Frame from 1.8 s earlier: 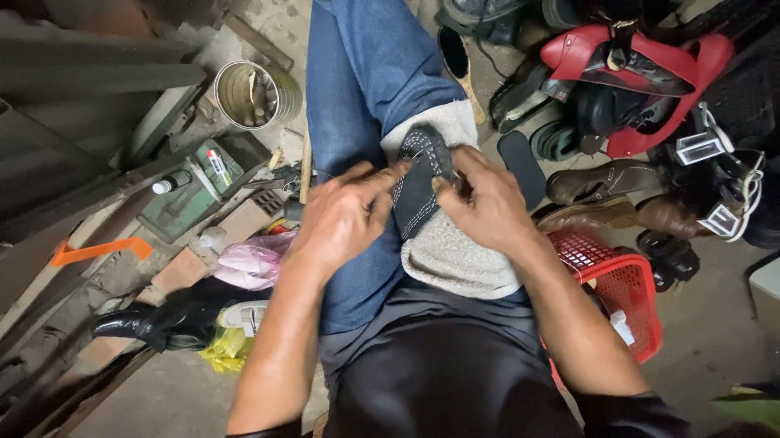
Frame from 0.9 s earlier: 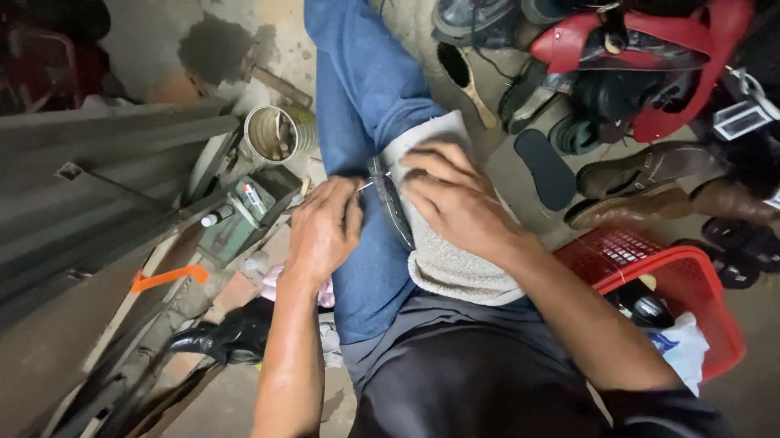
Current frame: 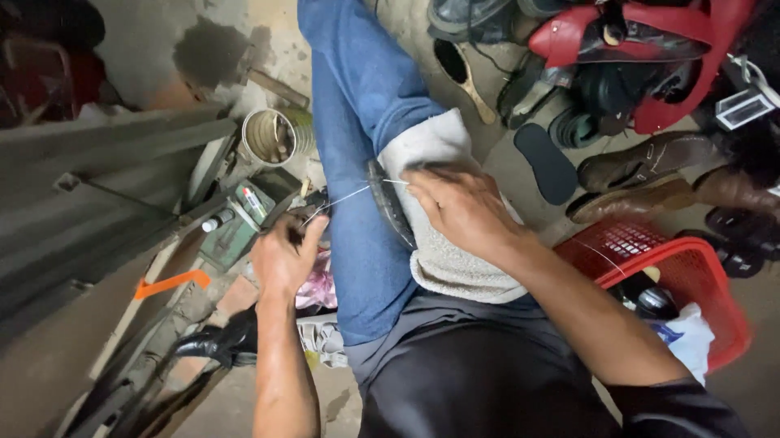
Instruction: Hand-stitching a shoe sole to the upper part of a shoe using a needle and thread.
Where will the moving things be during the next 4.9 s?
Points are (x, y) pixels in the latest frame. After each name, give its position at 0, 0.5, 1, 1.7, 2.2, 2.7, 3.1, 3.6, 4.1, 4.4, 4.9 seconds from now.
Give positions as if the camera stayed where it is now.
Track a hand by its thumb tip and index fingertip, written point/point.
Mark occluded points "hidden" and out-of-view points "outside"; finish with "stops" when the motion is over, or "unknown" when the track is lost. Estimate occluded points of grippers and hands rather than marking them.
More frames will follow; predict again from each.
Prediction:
black shoe sole with white stitching: (390, 204) (386, 205) (381, 188) (387, 185) (400, 200) (390, 202) (398, 202) (368, 201) (384, 184) (401, 188) (437, 199)
stitching needle awl: (311, 218) (324, 210) (359, 198) (367, 181) (289, 271) (276, 265) (306, 236) (347, 196) (364, 194) (364, 194) (416, 203)
white thread: (349, 196) (352, 192) (367, 183) (364, 168) (344, 215) (351, 200) (355, 205) (352, 192) (354, 196) (356, 199) (359, 205)
left hand: (331, 220)/(307, 236) (333, 212)/(336, 232) (366, 207)/(372, 214) (368, 186)/(367, 177) (292, 284)/(294, 282) (286, 268)/(290, 280) (295, 327)/(294, 327) (344, 218)/(333, 196) (367, 204)/(367, 182) (366, 216)/(364, 195) (396, 238)/(411, 209)
right hand: (413, 192)/(401, 179) (439, 216)/(451, 227) (375, 213)/(384, 178) (384, 208)/(396, 189) (450, 163)/(456, 159) (397, 184)/(394, 166) (410, 175)/(394, 171) (359, 222)/(371, 178) (390, 216)/(402, 204) (401, 205)/(418, 180) (464, 182)/(461, 205)

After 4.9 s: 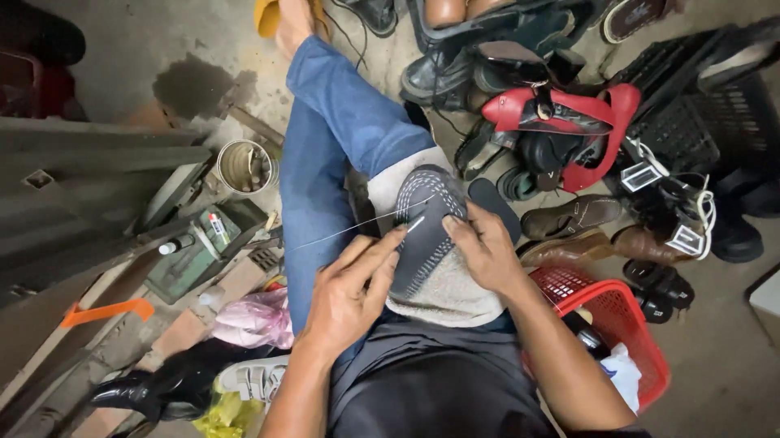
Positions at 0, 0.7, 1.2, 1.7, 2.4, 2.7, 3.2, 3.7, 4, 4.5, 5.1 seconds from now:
black shoe sole with white stitching: (425, 229) (428, 246) (407, 246) (390, 251) (356, 302) (365, 358) outside outside (373, 407) (345, 311) (343, 272)
stitching needle awl: (411, 227) (417, 220) (389, 217) (356, 218) hidden hidden hidden hidden hidden hidden (327, 247)
white thread: (360, 225) (340, 234) (321, 235) (352, 235) (342, 258) (363, 297) (410, 388) (387, 379) (359, 355) (322, 323) (322, 298)
left hand: (390, 258)/(407, 232) (393, 249)/(416, 227) (363, 250)/(389, 227) (333, 234)/(359, 220) (309, 300)/(320, 283) (317, 352)/(329, 335) (358, 395)/(378, 377) (332, 416)/(355, 403) (313, 375)/(338, 359) (305, 294)/(324, 280) (311, 255)/(335, 243)
right hand: (450, 215)/(446, 235) (447, 224)/(448, 243) (412, 226)/(423, 237) (368, 227)/(389, 226) (426, 251)/(430, 245) (381, 331)/(359, 311) (450, 417)/(434, 411) (402, 393)/(385, 368) (385, 360)/(362, 337) (361, 292)/(347, 263) (358, 253)/(323, 215)

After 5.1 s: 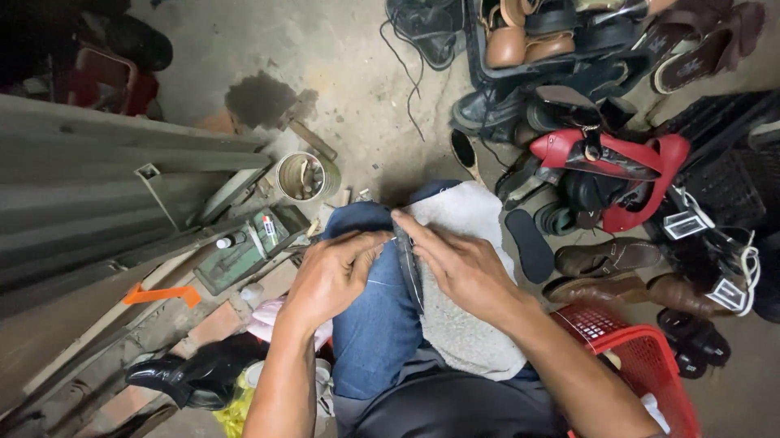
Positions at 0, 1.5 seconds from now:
stitching needle awl: (389, 240) (361, 254)
white thread: (383, 283) (384, 240)
left hand: (373, 245)/(396, 237) (369, 258)/(368, 277)
right hand: (419, 248)/(395, 209) (464, 259)/(466, 267)

